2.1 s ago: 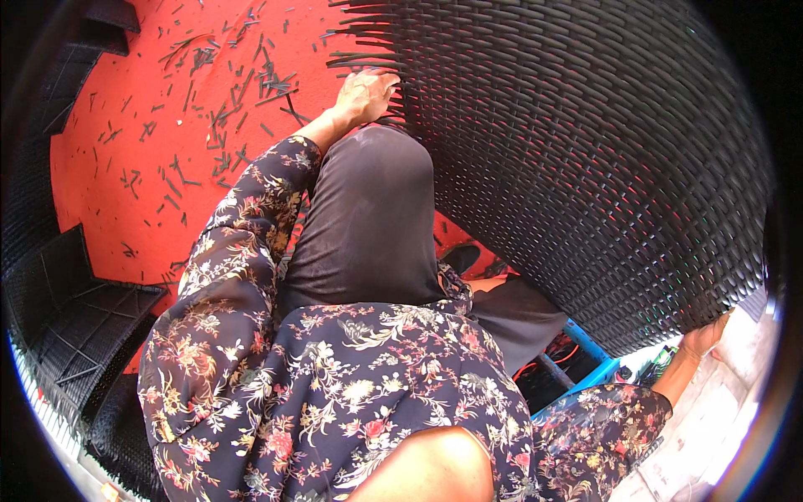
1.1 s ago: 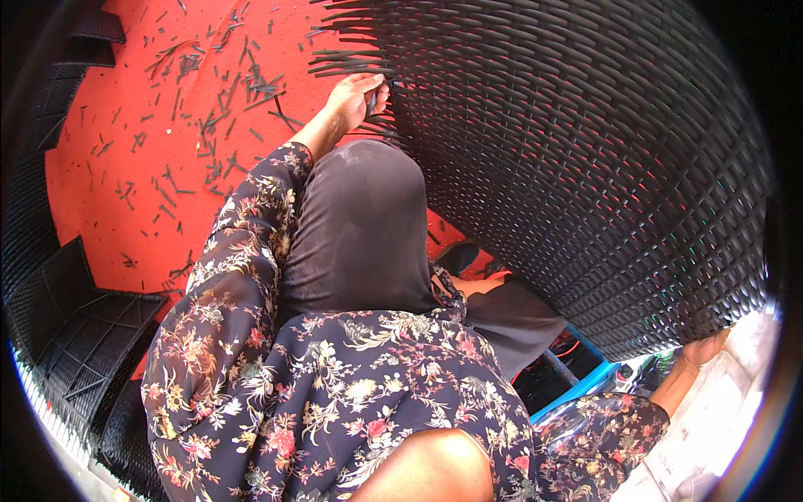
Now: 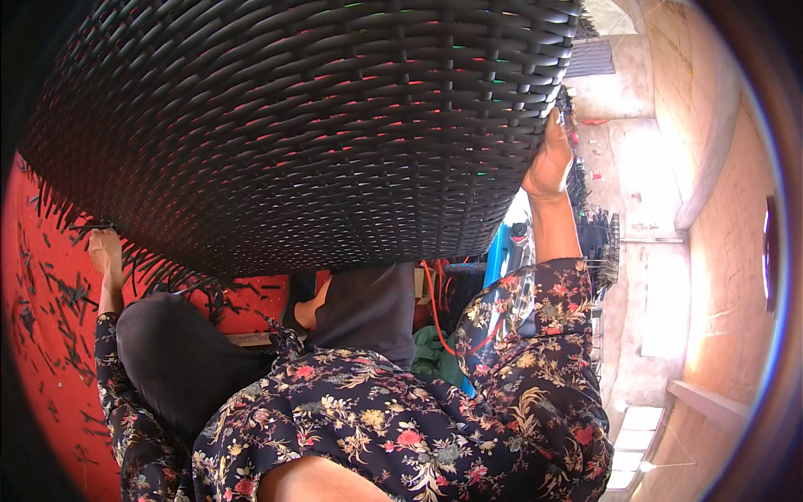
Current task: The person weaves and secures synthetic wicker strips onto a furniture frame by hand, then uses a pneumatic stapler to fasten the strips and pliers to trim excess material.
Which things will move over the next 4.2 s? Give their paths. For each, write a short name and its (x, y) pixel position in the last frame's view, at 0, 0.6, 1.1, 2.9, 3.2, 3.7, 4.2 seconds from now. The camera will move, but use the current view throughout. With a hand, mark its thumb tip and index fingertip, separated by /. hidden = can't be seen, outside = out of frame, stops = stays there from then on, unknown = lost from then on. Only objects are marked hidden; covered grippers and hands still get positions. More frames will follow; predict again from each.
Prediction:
black woven wicker furniture frame: (314, 138) (318, 146) (302, 130) (308, 142) (316, 123) (314, 118) (285, 100)
left hand: (102, 229)/(103, 234) (113, 224)/(118, 224) (109, 227)/(111, 229) (119, 225)/(118, 215) (116, 219)/(113, 221) (113, 234)/(112, 238) (117, 241)/(117, 247)
right hand: (557, 113)/(521, 91) (548, 112)/(516, 99) (530, 108)/(508, 92) (563, 124)/(547, 111) (554, 105)/(523, 87) (570, 107)/(535, 83) (540, 104)/(501, 71)

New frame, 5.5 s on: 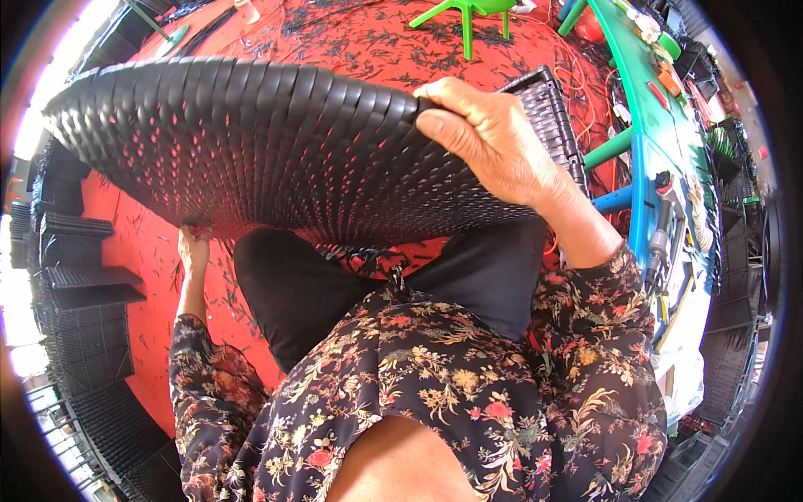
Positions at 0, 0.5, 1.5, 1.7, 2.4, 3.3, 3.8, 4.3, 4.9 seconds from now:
black woven wicker furniture frame: (295, 151) (339, 121) (359, 115) (338, 134) (341, 151) (414, 67) (420, 76) (384, 102) (301, 103)
left hand: (206, 231)/(188, 223) (219, 173)/(192, 159) (258, 92)/(230, 104) (226, 89)/(216, 103) (200, 73)/(213, 71) (280, 156)/(290, 170) (266, 107)/(273, 119) (199, 106)/(205, 114) (181, 70)/(171, 76)
right hand: (412, 121)/(419, 105) (474, 51)/(464, 28) (454, 142)/(488, 72) (540, 165)/(538, 115) (491, 140)/(476, 118) (572, 33)/outside (654, 69)/(666, 45) (588, 121)/(595, 114) (425, 269)/(437, 250)

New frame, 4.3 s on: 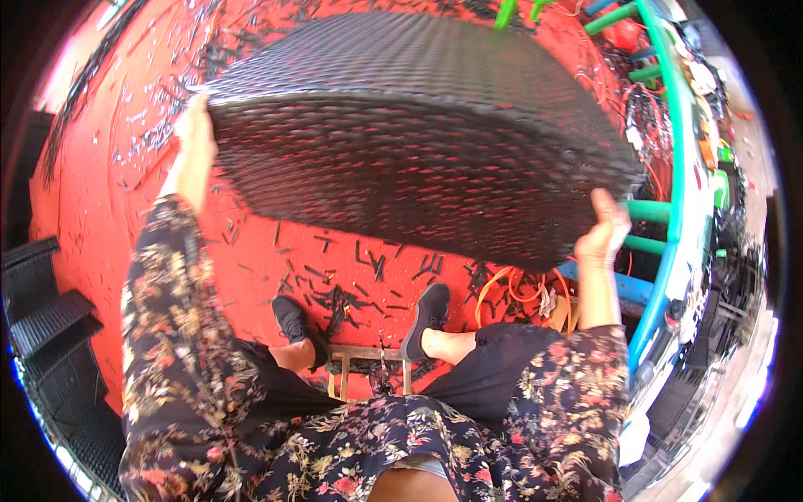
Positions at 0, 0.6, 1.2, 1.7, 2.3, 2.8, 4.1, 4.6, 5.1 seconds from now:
black woven wicker furniture frame: (414, 138) (332, 119) (360, 146) (328, 216) (375, 221) (383, 248) (277, 271) (300, 283) (296, 270)
left hand: (204, 89)/(205, 100) (213, 38)/(194, 43) (184, 206)/(181, 160) (92, 249)/(88, 226) (191, 221)/(199, 213) (522, 340)/(541, 339) (513, 283)/(492, 249) (511, 285)/(497, 263) (501, 294)/(532, 272)
right hand: (595, 193)/(601, 186) (406, 306)/(418, 288) (506, 185)/(520, 166) (512, 183)/(515, 162) (544, 240)/(557, 210) (536, 247)/(553, 235) (592, 235)/(577, 283) (579, 180)/(568, 232) (494, 186)/(503, 207)

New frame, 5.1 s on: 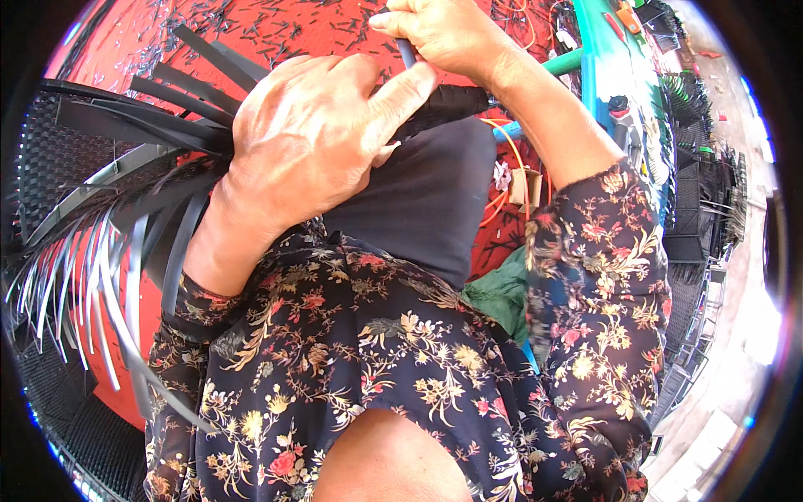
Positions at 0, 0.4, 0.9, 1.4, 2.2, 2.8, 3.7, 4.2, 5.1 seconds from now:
black woven wicker furniture frame: (176, 163) (173, 155) (157, 156) (159, 150) (158, 147) (168, 141) (192, 160) (185, 144) (179, 145)
left hand: (395, 118)/(421, 80) (379, 107)/(420, 67) (370, 120)/(407, 69) (370, 130)/(411, 76) (377, 97)/(395, 63) (390, 107)/(376, 81) (406, 126)/(388, 100) (399, 116)/(389, 85) (399, 107)/(388, 80)
right hand: (374, 24)/(394, 43) (412, 50)/(369, 18) (402, 61)/(380, 61) (388, 100)/(370, 87) (405, 104)/(413, 90) (417, 70)/(415, 59) (408, 91)/(410, 88) (419, 109)/(390, 83) (414, 82)/(414, 69)

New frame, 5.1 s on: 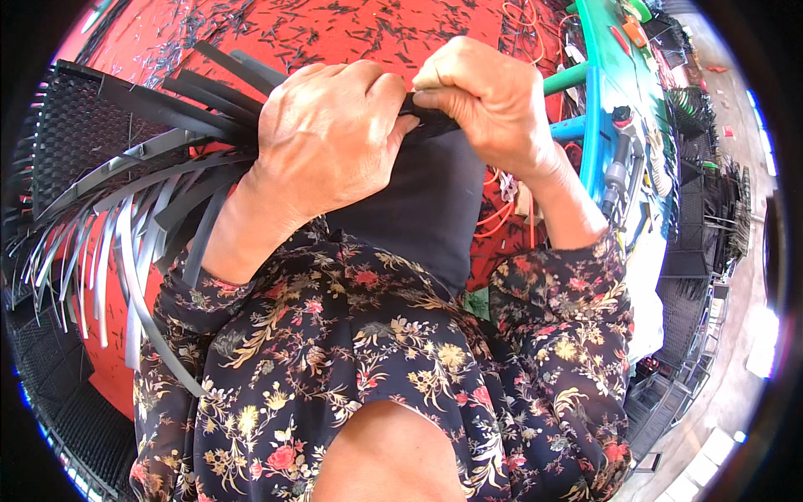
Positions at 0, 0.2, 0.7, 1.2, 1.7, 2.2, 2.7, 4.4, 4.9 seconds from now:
black woven wicker furniture frame: (188, 151) (193, 152) (196, 159) (220, 133) (286, 92) (203, 116) (196, 122) (225, 112) (298, 126)
gray pneumatic stapler: (622, 159) (622, 159) (622, 159) (622, 159) (622, 159) (626, 161) (646, 110) (634, 148) (622, 160)
left hand: (403, 120)/(393, 94) (402, 123)/(394, 99) (395, 141)/(407, 111) (392, 95)/(403, 75) (379, 26)/(388, 7) (391, 58)/(401, 32) (401, 44)/(406, 26) (412, 57)/(430, 36) (335, 78)/(342, 52)
right hand: (417, 96)/(417, 83) (408, 95)/(410, 88) (404, 97)/(405, 107) (471, 71)/(435, 78) (530, 39)/(546, 59) (611, 160)/(620, 173) (640, 154)/(628, 109) (631, 138)/(615, 141) (587, 156)/(610, 148)

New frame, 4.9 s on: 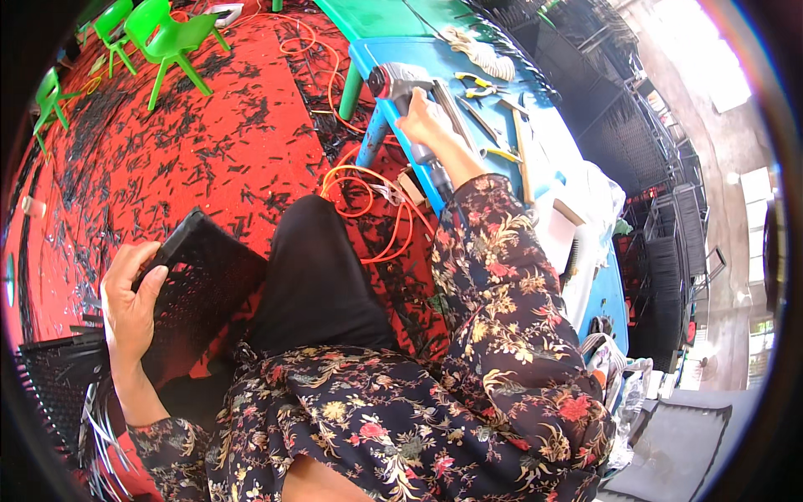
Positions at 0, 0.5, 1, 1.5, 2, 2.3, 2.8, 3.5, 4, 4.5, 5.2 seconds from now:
black woven wicker furniture frame: (169, 307) (167, 307) (118, 341) (115, 344) (112, 347) (106, 346) (117, 345) (115, 348) (121, 352) (128, 346) (130, 338)
gray pneumatic stapler: (417, 107) (288, 173) (288, 173) (288, 173) (288, 173) (288, 173) (288, 173) (288, 173) (288, 173) (288, 173) hidden
yellow-handled cutting pliers: (499, 153) (501, 176) (365, 138) (127, 291) (443, 94) (467, 100) (363, 143) (363, 143) hidden hidden hidden
left hand: (164, 266)/(158, 243) (158, 261)/(149, 234) (171, 263)/(167, 224) (175, 262)/(170, 229) (167, 244)/(130, 189) (143, 239)/(96, 197) (140, 219)/(95, 198) (200, 243)/(179, 238) (207, 243)/(179, 247) (202, 243)/(178, 247) (178, 249)/(184, 221)
right hand: (412, 121)/(429, 95) (495, 185)/(509, 148) (431, 136)/(422, 88) (279, 202)/(229, 168) (439, 112)/(448, 88) (459, 135)/(473, 108) (167, 221)/(165, 199) (173, 193)/(181, 221) (149, 200)/(172, 213) (145, 158)/(166, 170) (183, 203)/(199, 194)

